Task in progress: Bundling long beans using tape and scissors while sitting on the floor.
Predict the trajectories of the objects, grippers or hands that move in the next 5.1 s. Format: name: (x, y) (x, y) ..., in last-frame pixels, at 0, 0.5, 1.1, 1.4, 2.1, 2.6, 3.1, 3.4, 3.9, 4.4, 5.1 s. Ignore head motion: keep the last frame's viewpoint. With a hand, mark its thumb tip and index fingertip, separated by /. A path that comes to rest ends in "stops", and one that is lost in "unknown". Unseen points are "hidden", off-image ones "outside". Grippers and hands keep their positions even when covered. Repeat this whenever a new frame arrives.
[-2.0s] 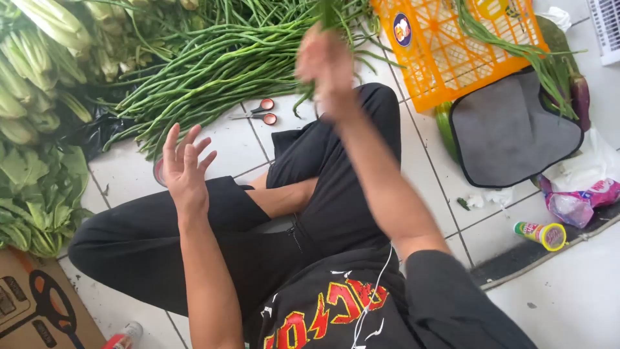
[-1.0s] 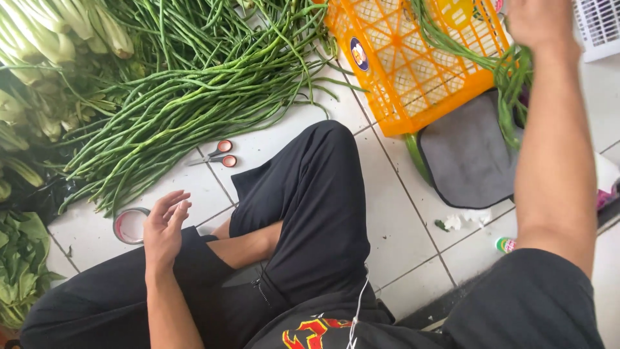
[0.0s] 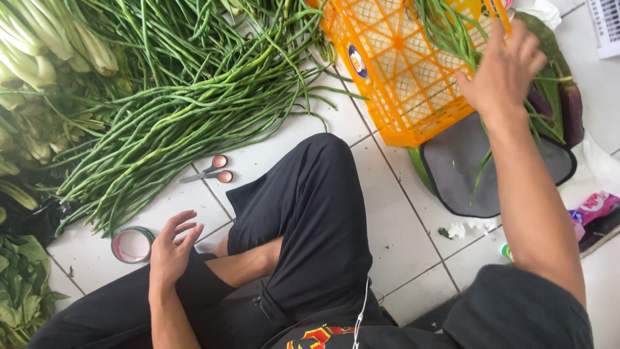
taped bundle of long beans: (463, 41) (489, 77) (487, 73) (455, 74) stops
roll of green tape: (133, 244) (133, 244) (133, 244) (133, 244) (133, 244) (119, 242) (153, 218) (162, 226) (156, 217) (158, 216) (163, 218)
scissors with orange and black handles: (211, 172) (211, 172) (211, 172) (211, 172) (211, 172) (197, 179) (200, 196) (198, 207) stops
left hand: (200, 230)/(194, 215) (210, 237)/(202, 223) (216, 248)/(209, 226) (217, 245)/(209, 228) (210, 258)/(201, 232) (162, 242)/(153, 241) (162, 238)/(148, 230) (165, 241)/(155, 225) (160, 231)/(156, 221) (165, 230)/(159, 218) (169, 232)/(163, 219)
right hand: (465, 72)/(499, 24) (501, 135)/(515, 129) (553, 106)/(567, 101) (536, 109)/(563, 85) (482, 122)/(517, 72) (218, 197)/(208, 178) (204, 209)/(193, 189) (191, 251)/(177, 229) (387, 298)/(402, 296) (390, 299)/(391, 304) (384, 302)/(384, 312)

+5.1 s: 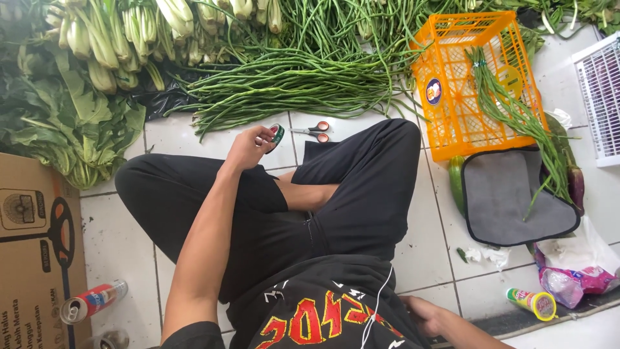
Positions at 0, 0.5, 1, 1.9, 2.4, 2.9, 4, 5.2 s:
roll of green tape: (274, 136) (275, 137) (270, 121) (272, 131) (272, 132) (271, 134) (270, 136) (271, 131)
left hand: (273, 148)/(273, 138) (271, 147)/(272, 140) (273, 134)/(270, 124) (277, 151)/(279, 140) (279, 152)/(280, 143) (279, 152)/(281, 143) (277, 149)/(276, 140) (278, 144)/(276, 135)
right hand: (401, 300)/(395, 314) (400, 295)/(396, 293) (379, 161)/(385, 163) (285, 143)/(294, 134) (285, 143)/(291, 136) (285, 141)/(288, 136) (285, 141)/(282, 127) (290, 132)/(289, 115)

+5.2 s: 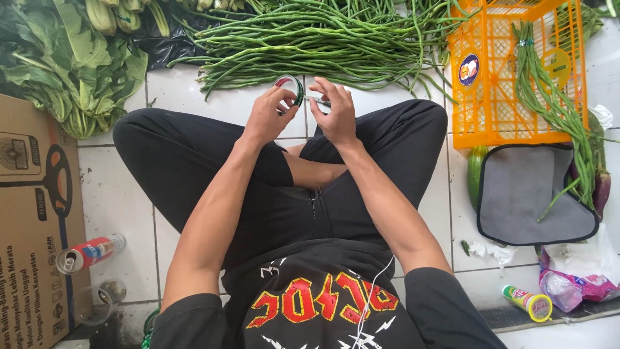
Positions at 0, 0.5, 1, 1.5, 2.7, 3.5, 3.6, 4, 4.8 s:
roll of green tape: (290, 92) (291, 93) (291, 97) (293, 99) (308, 122) (308, 118) (310, 118) (311, 115) (306, 126)
left hand: (296, 108)/(295, 97) (297, 111)/(296, 100) (298, 113)/(298, 103) (298, 116)/(302, 92) (309, 142)/(308, 112) (312, 141)/(311, 102) (311, 141)/(308, 96) (312, 137)/(310, 100) (310, 134)/(307, 107)
right hand: (311, 96)/(313, 76) (306, 98)/(307, 80) (307, 99)/(308, 86) (307, 105)/(306, 95) (313, 109)/(323, 106) (310, 104)/(314, 100) (312, 101)/(316, 97) (317, 95)/(321, 95) (317, 96)/(318, 96)

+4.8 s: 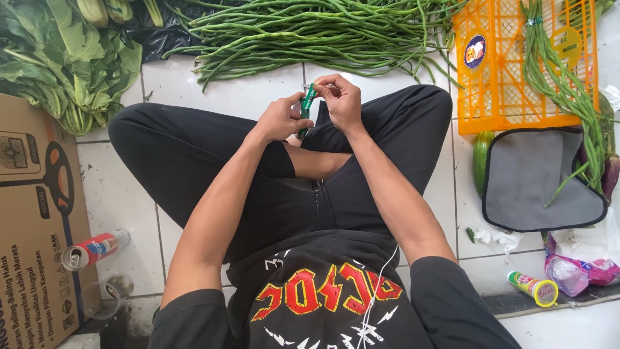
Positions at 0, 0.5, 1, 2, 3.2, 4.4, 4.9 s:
roll of green tape: (303, 116) (302, 118) (304, 111) (305, 80) (300, 105) (299, 118) (293, 116)
scissors with orange and black handles: (317, 85) (317, 85) (317, 85) (317, 85) (348, 85) (327, 94) (324, 96)
left hand: (308, 124)/(304, 97) (309, 123)/(304, 98) (312, 117)/(311, 98) (314, 109)/(320, 88) (307, 109)/(305, 74) (310, 119)/(309, 78) (305, 127)/(303, 79)
right hand: (314, 85)/(315, 85) (312, 86)/(314, 84) (312, 70)/(315, 69) (307, 59)/(310, 53) (351, 101)/(347, 78) (346, 97)/(328, 87) (338, 102)/(340, 97)

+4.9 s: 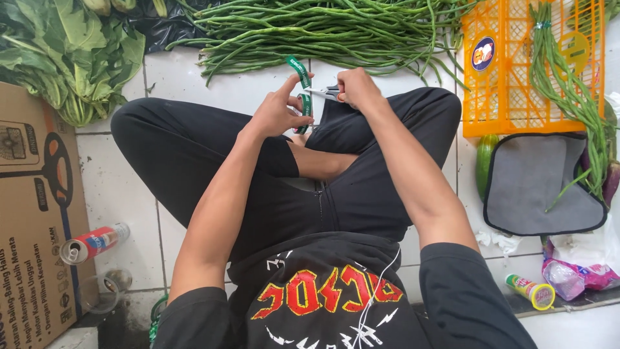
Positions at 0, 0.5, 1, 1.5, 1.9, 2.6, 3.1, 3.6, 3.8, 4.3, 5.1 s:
roll of green tape: (303, 113) (308, 113) (308, 114) (306, 115) (306, 113) (301, 112) (280, 95) (277, 91) stops
strip of green tape: (298, 70) (311, 81) (313, 85) (316, 78) (316, 77) (314, 73) (368, 6) outside outside (365, 2) (363, 16)
left hand: (310, 124)/(309, 75) (305, 130)/(314, 92) (305, 132)/(313, 98) (304, 131)/(311, 93) (304, 132)/(311, 93) (301, 130)/(308, 78) (285, 107)/(284, 84) (274, 40)/(279, 43) (274, 40)/(279, 46) (285, 41)/(287, 50) (274, 21)/(272, 38)
right hand: (341, 99)/(344, 94) (322, 67)/(320, 55) (311, 77)/(308, 60) (319, 67)/(318, 46) (320, 68)/(321, 44) (322, 65)/(326, 42) (371, 41)/(391, 11) (362, 45)/(386, 7) (359, 45)/(382, 7) (357, 45)/(375, 10) (356, 50)/(375, 13)

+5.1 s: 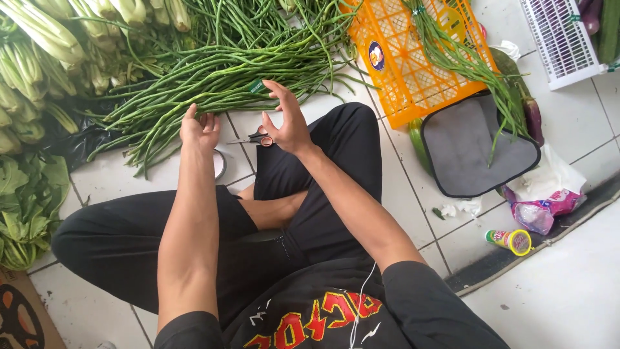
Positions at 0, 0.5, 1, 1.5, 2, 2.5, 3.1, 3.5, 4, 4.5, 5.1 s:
strip of green tape: (257, 86) (256, 92) (257, 95) (237, 100) (219, 107) (220, 109) (221, 110) (218, 111) (217, 114) (240, 79) (195, 46)
handful of loose long beans: (208, 109) (201, 111) (193, 117) (192, 126) (203, 134) (206, 134) (206, 134) (208, 136) (208, 138) (213, 142) (213, 140)
left hand: (191, 103)/(197, 115) (157, 108)/(163, 107) (158, 112)/(152, 105) (184, 133)/(159, 115) (192, 153)/(168, 123) (185, 152)/(165, 117) (187, 149)/(165, 115) (188, 151)/(166, 114) (189, 150)/(165, 112) (153, 130)/(171, 124) (158, 132)/(175, 127)
right hand: (264, 114)/(265, 82) (263, 116)/(263, 85) (262, 122)/(261, 89) (239, 132)/(229, 108) (224, 135)/(222, 129) (223, 132)/(222, 127) (224, 132)/(223, 127) (222, 136)/(223, 131) (220, 142)/(221, 137) (238, 103)/(236, 92) (216, 81)/(210, 77)

